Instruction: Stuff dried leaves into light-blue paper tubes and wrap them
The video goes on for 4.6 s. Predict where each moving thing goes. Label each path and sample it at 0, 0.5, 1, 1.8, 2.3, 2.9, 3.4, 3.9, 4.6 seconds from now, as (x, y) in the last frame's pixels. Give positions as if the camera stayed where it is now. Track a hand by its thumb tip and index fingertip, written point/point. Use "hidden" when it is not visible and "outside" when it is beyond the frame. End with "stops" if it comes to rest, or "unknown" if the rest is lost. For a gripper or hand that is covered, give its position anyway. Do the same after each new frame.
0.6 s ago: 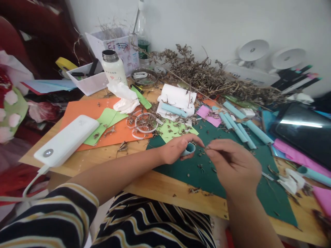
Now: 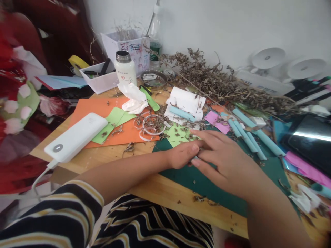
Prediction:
light-blue paper tube: (193, 160) (197, 160) (196, 160) (199, 157) stops
long translucent glue stick: (223, 152) (223, 152) (223, 152) (223, 152) (233, 158) outside (260, 134) (269, 125) (265, 141)
left hand: (199, 148)/(206, 158) (199, 148)/(210, 153) (199, 148)/(213, 147) (198, 149)/(213, 149) (200, 148)/(213, 152) (199, 147)/(211, 152) (199, 146)/(207, 156) (198, 149)/(208, 154) (199, 149)/(209, 157)

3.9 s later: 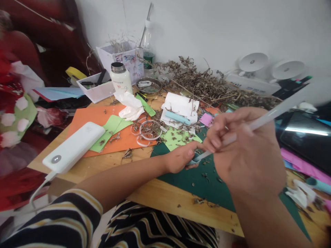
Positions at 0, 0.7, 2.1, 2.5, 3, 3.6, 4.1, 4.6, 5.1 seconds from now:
long translucent glue stick: (248, 128) (243, 143) hidden (225, 144) stops
left hand: (192, 152)/(203, 156) (193, 153)/(204, 159) (189, 149)/(205, 151) (190, 147)/(205, 151) stops

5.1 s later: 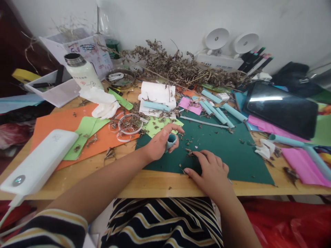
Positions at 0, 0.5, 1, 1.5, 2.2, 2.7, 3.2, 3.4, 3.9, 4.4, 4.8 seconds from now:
pinch of dried leaf bits: (189, 152) (189, 152) (194, 164) (200, 128) (164, 126) (160, 134) (167, 131) (164, 131) hidden hidden hidden
left hand: (166, 131)/(183, 133) (166, 130)/(183, 134) (167, 129)/(183, 135) (169, 131)/(184, 140) (164, 130)/(181, 141) (163, 129)/(180, 139) (166, 131)/(181, 141) (166, 131)/(180, 141) (166, 129)/(184, 136) (165, 130)/(177, 141) (164, 130)/(176, 146)
right hand: (188, 167)/(194, 153) (185, 171)/(189, 149) (188, 164)/(186, 159) (191, 135)/(190, 134) (174, 135)/(175, 133) (174, 138)/(168, 140) (179, 133)/(172, 134) (176, 135)/(174, 134) (177, 139)/(171, 144) (178, 136)/(174, 136) (172, 149)/(167, 144)

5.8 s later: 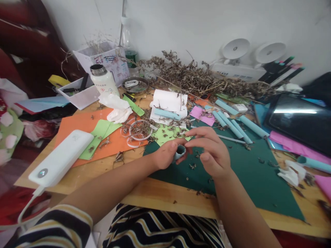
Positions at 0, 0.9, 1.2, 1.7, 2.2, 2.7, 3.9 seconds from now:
long translucent glue stick: (223, 137) (223, 137) (223, 137) (259, 109) (203, 112) (194, 134) (199, 141)
left hand: (174, 141)/(189, 155) (180, 146)/(194, 158) (177, 144)/(191, 157) stops
right hand: (201, 156)/(185, 149) (182, 168)/(181, 159) (205, 132)/(206, 127) (249, 113)/(246, 111) (218, 119)/(201, 138) (191, 144)/(183, 148) (191, 148)/(186, 153)

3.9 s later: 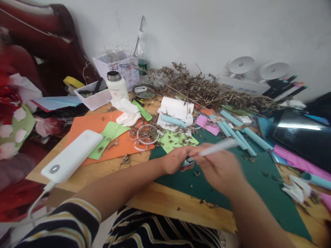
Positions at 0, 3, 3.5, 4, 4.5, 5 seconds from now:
light-blue paper tube: (187, 163) (183, 143) (193, 132) (214, 134) (220, 144) (219, 150)
long translucent glue stick: (212, 149) (238, 168) stops
left hand: (185, 151)/(198, 163) (187, 132)/(190, 135) (194, 121)/(204, 130) (214, 116)/(225, 129) (221, 127)/(229, 138) (215, 134)/(227, 145)

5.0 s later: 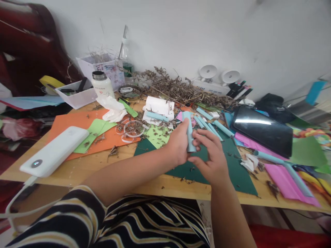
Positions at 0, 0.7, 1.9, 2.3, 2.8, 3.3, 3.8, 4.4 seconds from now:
light-blue paper tube: (189, 132) (190, 136) (183, 150) (179, 149) (178, 150) (180, 150) stops
left hand: (186, 120)/(193, 126) (189, 125)/(193, 131) (186, 135)/(189, 144) (172, 130)/(185, 143) (174, 133)/(185, 146) (175, 133)/(187, 145) (175, 135)/(187, 146) (178, 138)/(187, 152)
right hand: (190, 154)/(193, 135) (196, 159)/(197, 148) (212, 178)/(210, 172) (206, 159)/(204, 151) (180, 144)/(178, 147) (196, 140)/(194, 139) (220, 140)/(222, 140) (190, 125)/(187, 124)

